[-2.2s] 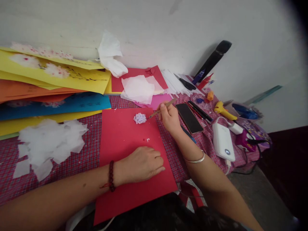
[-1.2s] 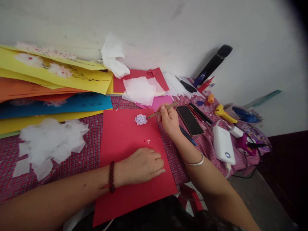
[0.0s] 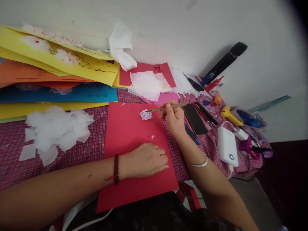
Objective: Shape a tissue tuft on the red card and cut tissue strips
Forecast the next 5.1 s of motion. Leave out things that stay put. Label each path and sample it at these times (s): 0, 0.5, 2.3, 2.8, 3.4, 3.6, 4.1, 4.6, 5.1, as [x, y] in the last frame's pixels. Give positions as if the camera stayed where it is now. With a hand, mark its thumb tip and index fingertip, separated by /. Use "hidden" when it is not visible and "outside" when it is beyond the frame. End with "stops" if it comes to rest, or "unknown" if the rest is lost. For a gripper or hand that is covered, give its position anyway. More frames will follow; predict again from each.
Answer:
thin wooden paintbrush: [167, 108] [166, 107] [226, 94] [166, 108] [163, 108] stops
right hand: [166, 102]/[161, 108] [164, 102]/[159, 109] [224, 90]/[220, 95] [167, 101]/[161, 108] [164, 103]/[159, 110] stops

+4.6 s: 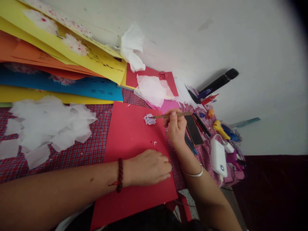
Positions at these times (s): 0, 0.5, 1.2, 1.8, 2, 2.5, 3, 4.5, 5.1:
right hand: [173, 111]/[166, 116] [173, 111]/[166, 116] [173, 111]/[166, 116] [172, 110]/[165, 116] [173, 111]/[166, 116] [177, 111]/[169, 116] [177, 110]/[170, 116] [167, 115]/[161, 120] [167, 114]/[161, 119]

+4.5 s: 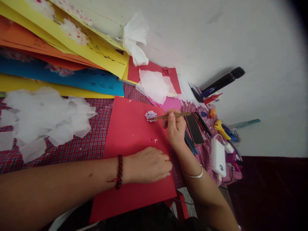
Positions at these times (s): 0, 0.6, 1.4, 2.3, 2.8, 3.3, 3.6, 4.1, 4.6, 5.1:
thin wooden paintbrush: [170, 116] [170, 116] [170, 115] [166, 114] [166, 115] [177, 112] [172, 111] [173, 110] [181, 111] [175, 116]
right hand: [170, 112]/[163, 117] [170, 111]/[163, 116] [173, 112]/[166, 114] [168, 112]/[162, 113] [168, 112]/[162, 114] [183, 108]/[175, 109] [176, 109]/[168, 110] [177, 108]/[170, 109] [186, 107]/[179, 110] [180, 110]/[173, 115]

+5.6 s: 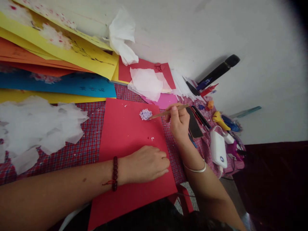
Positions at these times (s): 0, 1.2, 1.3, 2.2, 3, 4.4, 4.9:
thin wooden paintbrush: [169, 112] [175, 110] [173, 110] [173, 111] [170, 113] [178, 108] [195, 105]
right hand: [174, 105]/[168, 110] [179, 103]/[173, 108] [176, 104]/[171, 109] [176, 104]/[172, 109] [174, 107]/[168, 112] [185, 103]/[176, 107] unknown

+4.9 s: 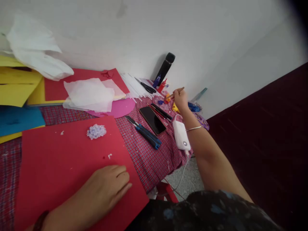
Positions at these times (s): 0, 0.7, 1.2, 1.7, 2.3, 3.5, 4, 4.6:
thin wooden paintbrush: [134, 109] [155, 98] [103, 133] [104, 131] [104, 129] [101, 131] [101, 128] [100, 128]
left hand: [128, 179]/[123, 190] [132, 184]/[124, 187] [132, 184]/[126, 184] stops

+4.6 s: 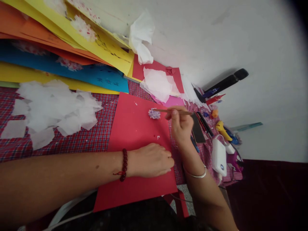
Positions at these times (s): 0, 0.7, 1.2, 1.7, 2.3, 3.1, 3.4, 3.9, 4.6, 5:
thin wooden paintbrush: [172, 112] [211, 112] [225, 112] [209, 112] [173, 112] [172, 111] [168, 110] [182, 106] stops
left hand: [169, 169]/[164, 167] [166, 163]/[161, 168] [166, 163]/[163, 169] [168, 168]/[163, 167] stops

